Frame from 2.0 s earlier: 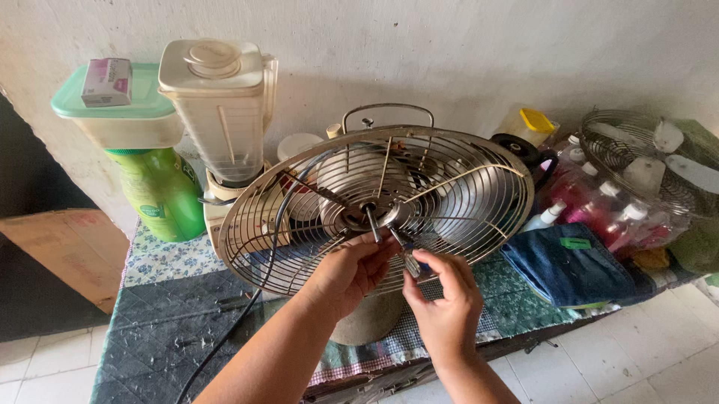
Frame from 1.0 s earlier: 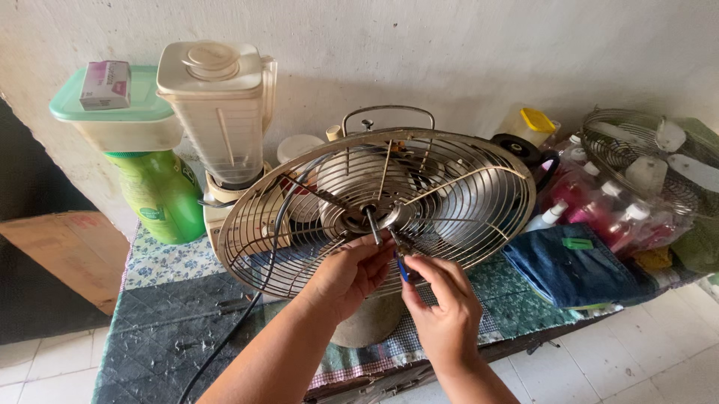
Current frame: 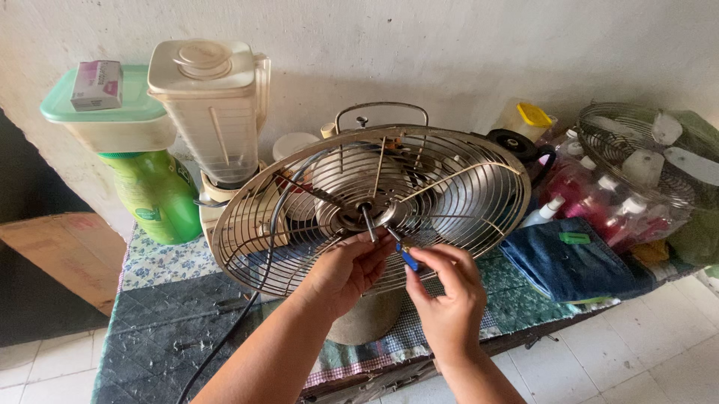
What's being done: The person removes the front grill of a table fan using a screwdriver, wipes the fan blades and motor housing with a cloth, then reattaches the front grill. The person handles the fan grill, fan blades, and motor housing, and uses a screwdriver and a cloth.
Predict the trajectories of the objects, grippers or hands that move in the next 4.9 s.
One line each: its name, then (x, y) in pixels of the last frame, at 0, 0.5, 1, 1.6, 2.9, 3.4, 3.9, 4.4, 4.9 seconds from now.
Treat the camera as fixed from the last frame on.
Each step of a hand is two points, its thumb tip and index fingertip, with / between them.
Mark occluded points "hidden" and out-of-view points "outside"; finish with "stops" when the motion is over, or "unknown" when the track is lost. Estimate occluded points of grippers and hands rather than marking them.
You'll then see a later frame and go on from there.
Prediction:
right hand: (406, 264)/(416, 252) (404, 274)/(403, 265) (398, 271)/(400, 259) (406, 268)/(419, 253) (395, 284)/(403, 268) (406, 273)/(415, 262) (405, 274)/(405, 266) (412, 276)/(414, 264) (406, 277)/(408, 264)

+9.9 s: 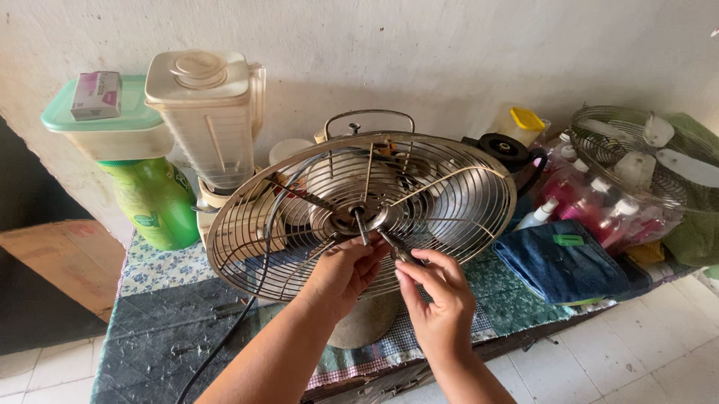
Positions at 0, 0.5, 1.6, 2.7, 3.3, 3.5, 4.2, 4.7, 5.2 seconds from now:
blue-handled screwdriver: (400, 250) (398, 250) (396, 248) (396, 258) (392, 263) (395, 260) (395, 256) (399, 253) (448, 255)
left hand: (366, 246)/(377, 238) (366, 246)/(377, 237) (367, 246)/(377, 240) (368, 247)/(377, 239) (370, 245)/(377, 239) (371, 245)/(377, 239) (367, 245)/(376, 237) (376, 238)/(382, 242) (383, 236)/(379, 242)
right hand: (401, 273)/(402, 262) (402, 272)/(398, 259) (404, 273)/(405, 261) (401, 278)/(409, 256) (385, 291)/(394, 269) (394, 287)/(393, 273) (390, 286)/(400, 268) (407, 285)/(400, 272) (458, 262)/(461, 241)

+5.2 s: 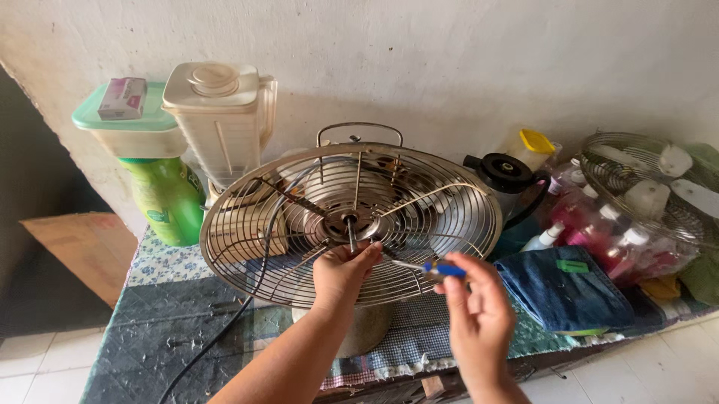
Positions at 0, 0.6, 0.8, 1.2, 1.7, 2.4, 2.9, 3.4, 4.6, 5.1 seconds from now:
blue-handled screwdriver: (436, 268) (444, 254) (444, 255) (433, 250) (422, 235) (428, 235) (424, 241) (419, 245) (425, 240) (341, 278)
small metal screw: (374, 242) (373, 241) (343, 255) (273, 288) (200, 321) (208, 310) hidden hidden hidden hidden
left hand: (377, 247)/(374, 253) (375, 246)/(368, 255) (377, 252)/(372, 255) (291, 314)/(289, 311) (207, 315)/(203, 310) (210, 311)/(210, 304) (259, 328)/(263, 319) (327, 282)/(319, 246) (246, 240)/(260, 231) (244, 240)/(260, 233)
right hand: (445, 276)/(448, 255) (454, 264)/(506, 214) (453, 264)/(506, 214) (444, 260)/(508, 217) (434, 246)/(480, 226) (441, 248)/(516, 240) (437, 248)/(515, 232) (434, 253)/(514, 231) (440, 254)/(507, 219) (342, 296)/(350, 282)

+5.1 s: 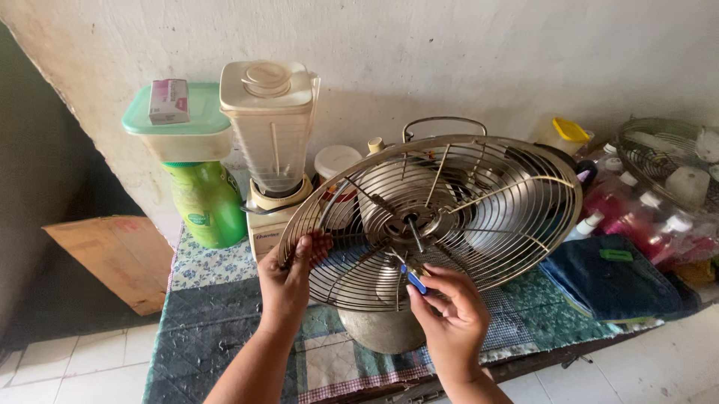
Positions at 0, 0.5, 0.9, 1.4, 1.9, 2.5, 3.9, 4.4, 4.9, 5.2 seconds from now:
blue-handled screwdriver: (410, 275) (400, 273) (404, 269) (399, 271) (397, 263) (402, 273) (398, 273) stops
right hand: (411, 292)/(422, 279) (399, 292)/(409, 285) (401, 290)/(408, 283) (397, 293)/(400, 286) (395, 287)/(393, 274) (401, 293)/(406, 277) (394, 288)/(396, 272) (396, 288)/(397, 277) (397, 289)/(403, 272) (393, 292)/(396, 280)

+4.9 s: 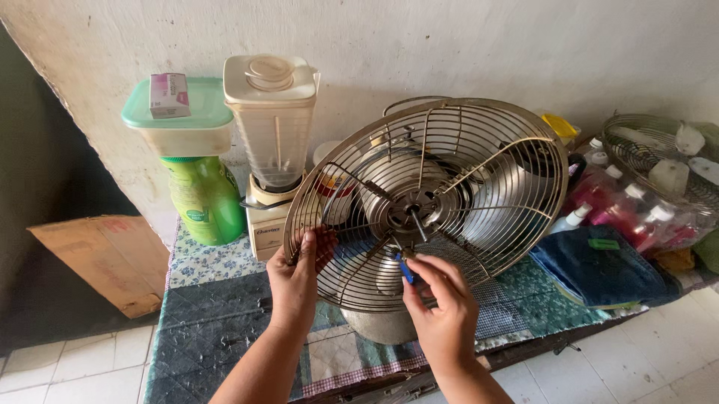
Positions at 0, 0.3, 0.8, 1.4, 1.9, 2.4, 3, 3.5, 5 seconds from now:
right hand: (404, 279)/(410, 262) (400, 282)/(404, 270) (411, 277)/(418, 260) (408, 278)/(416, 263) (401, 279)/(406, 265) (412, 277)/(423, 258) (403, 287)/(405, 276) (412, 279)/(417, 269) (404, 279)/(407, 267)

